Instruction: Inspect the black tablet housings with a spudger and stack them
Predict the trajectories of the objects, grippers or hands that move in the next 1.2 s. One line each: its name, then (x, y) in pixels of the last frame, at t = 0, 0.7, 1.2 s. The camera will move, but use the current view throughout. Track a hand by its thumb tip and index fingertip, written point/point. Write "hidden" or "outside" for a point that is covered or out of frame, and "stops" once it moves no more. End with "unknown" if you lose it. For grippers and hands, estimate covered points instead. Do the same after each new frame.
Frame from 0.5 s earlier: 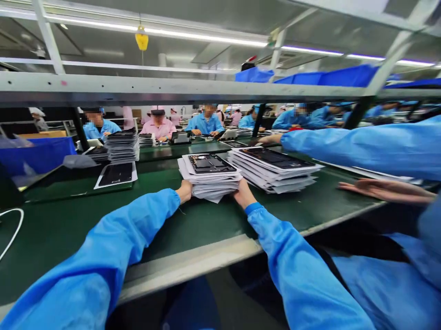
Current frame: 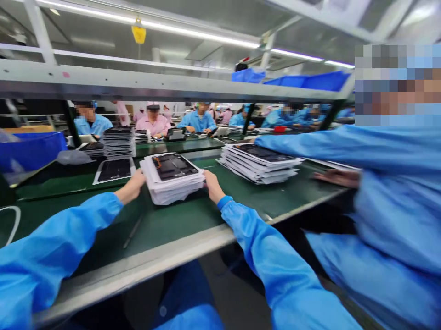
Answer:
right hand: (200, 171)/(201, 170) (266, 176)/(270, 172) (255, 179)/(257, 172)

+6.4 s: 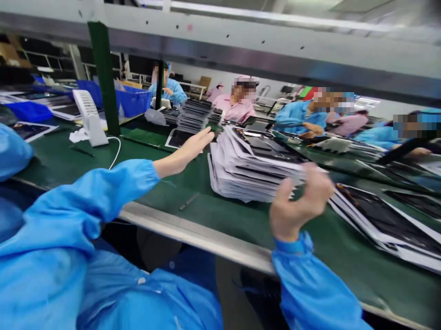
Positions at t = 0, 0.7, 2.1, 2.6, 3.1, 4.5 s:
black spudger: (188, 202) hidden hidden (248, 124) (265, 189) (170, 224)
black tablet housing with orange cable on white sheet: (265, 147) (265, 147) (262, 142) (255, 133) (187, 175) (181, 197)
left hand: (201, 138)/(203, 126) (154, 217)/(166, 207) unknown
right hand: (274, 181)/(284, 161) (181, 197)/(185, 199) (249, 156)/(249, 154) (251, 128)/(245, 127) (236, 199)/(203, 191) (162, 228)/(156, 212)

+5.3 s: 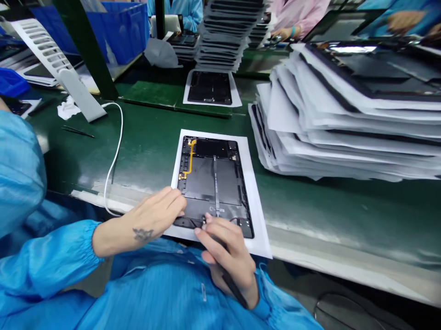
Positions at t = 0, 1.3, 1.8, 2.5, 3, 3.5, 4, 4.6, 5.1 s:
black spudger: (231, 284) (194, 243) (187, 250) hidden hidden hidden hidden hidden hidden
black tablet housing with orange cable on white sheet: (214, 185) (218, 183) (217, 184) (208, 179) (198, 180) (194, 180) (194, 179) (198, 180) (199, 177)
left hand: (174, 211)/(177, 218) (176, 208)/(180, 210) (171, 215)/(175, 215) (166, 224)/(176, 216) (178, 220)/(184, 191) stops
right hand: (206, 251)/(194, 231) (195, 217)/(182, 210) (191, 226)/(178, 216) (202, 217)/(187, 206) (195, 218)/(173, 209) (186, 223)/(174, 215) (198, 217)/(178, 211) (180, 222)/(180, 220) (178, 220)/(180, 220)

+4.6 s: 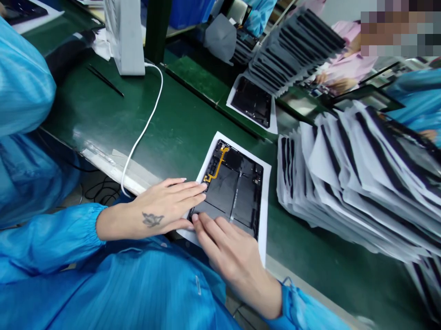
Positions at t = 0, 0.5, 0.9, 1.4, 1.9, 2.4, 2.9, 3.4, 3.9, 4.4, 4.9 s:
black spudger: hidden hidden hidden (278, 302) (221, 300) (224, 296) (238, 241) (230, 242) (255, 264) (225, 291) (267, 275)
left hand: (196, 222)/(205, 196) (195, 222)/(206, 197) (192, 222)/(207, 195) (172, 212)/(192, 210) (172, 217)/(191, 215) (177, 217)/(196, 214) (185, 227)/(202, 216) (184, 226)/(199, 217) (187, 222)/(198, 215) (205, 234)/(212, 224) (209, 180)/(205, 153)
right hand: (202, 228)/(195, 222) (201, 225)/(195, 222) (199, 225)/(193, 221) (290, 301)/(226, 250) (202, 253)/(203, 244) (211, 248)/(211, 241) (218, 223)/(208, 225) (210, 223)/(202, 226) (230, 239)/(223, 240) (215, 252)/(207, 245) (244, 248)/(236, 244)

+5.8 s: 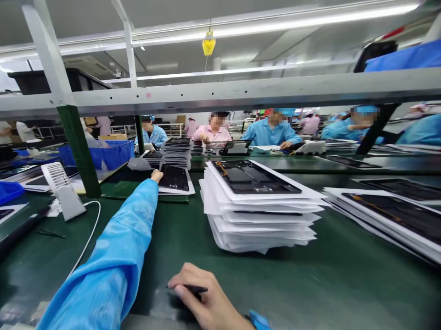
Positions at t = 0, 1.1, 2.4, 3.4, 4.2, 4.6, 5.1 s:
black spudger: (187, 289) (238, 182) outside outside outside outside outside
black tablet housing with orange cable on white sheet: (254, 177) (243, 170) (180, 276) stops
right hand: (175, 286)/(167, 291) (233, 182)/(235, 177) outside (150, 321)/(135, 329) (147, 323)/(135, 315) outside/(133, 316) outside/(136, 325)

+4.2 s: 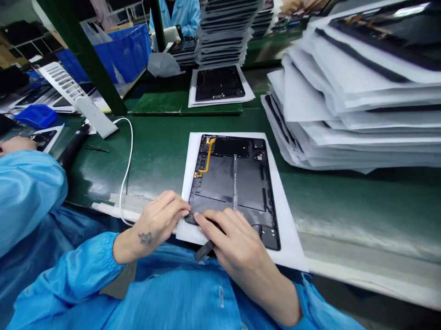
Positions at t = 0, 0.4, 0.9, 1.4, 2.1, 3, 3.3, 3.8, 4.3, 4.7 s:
black spudger: (205, 249) (196, 246) (203, 253) (203, 257) hidden hidden hidden hidden (251, 290) (235, 289)
black tablet housing with orange cable on white sheet: (232, 188) (233, 187) (234, 187) (236, 190) (226, 185) (211, 185) (213, 183) (214, 187) (219, 192) (221, 189)
left hand: (185, 208)/(190, 213) (180, 213)/(190, 211) (182, 216)/(188, 215) (191, 220)/(184, 217) (186, 217)/(195, 203) (190, 225)/(201, 207) (189, 224)/(200, 208) (184, 223)/(195, 206) (173, 224)/(189, 217) (181, 228)/(195, 219)
right hand: (208, 224)/(193, 215) (201, 226)/(190, 214) (208, 230)/(194, 220) (209, 233)/(194, 221) (222, 228)/(197, 207) (211, 224)/(193, 217) (200, 227)/(198, 224) (202, 222)/(193, 210) (218, 254)/(204, 239) (221, 246)/(204, 232)

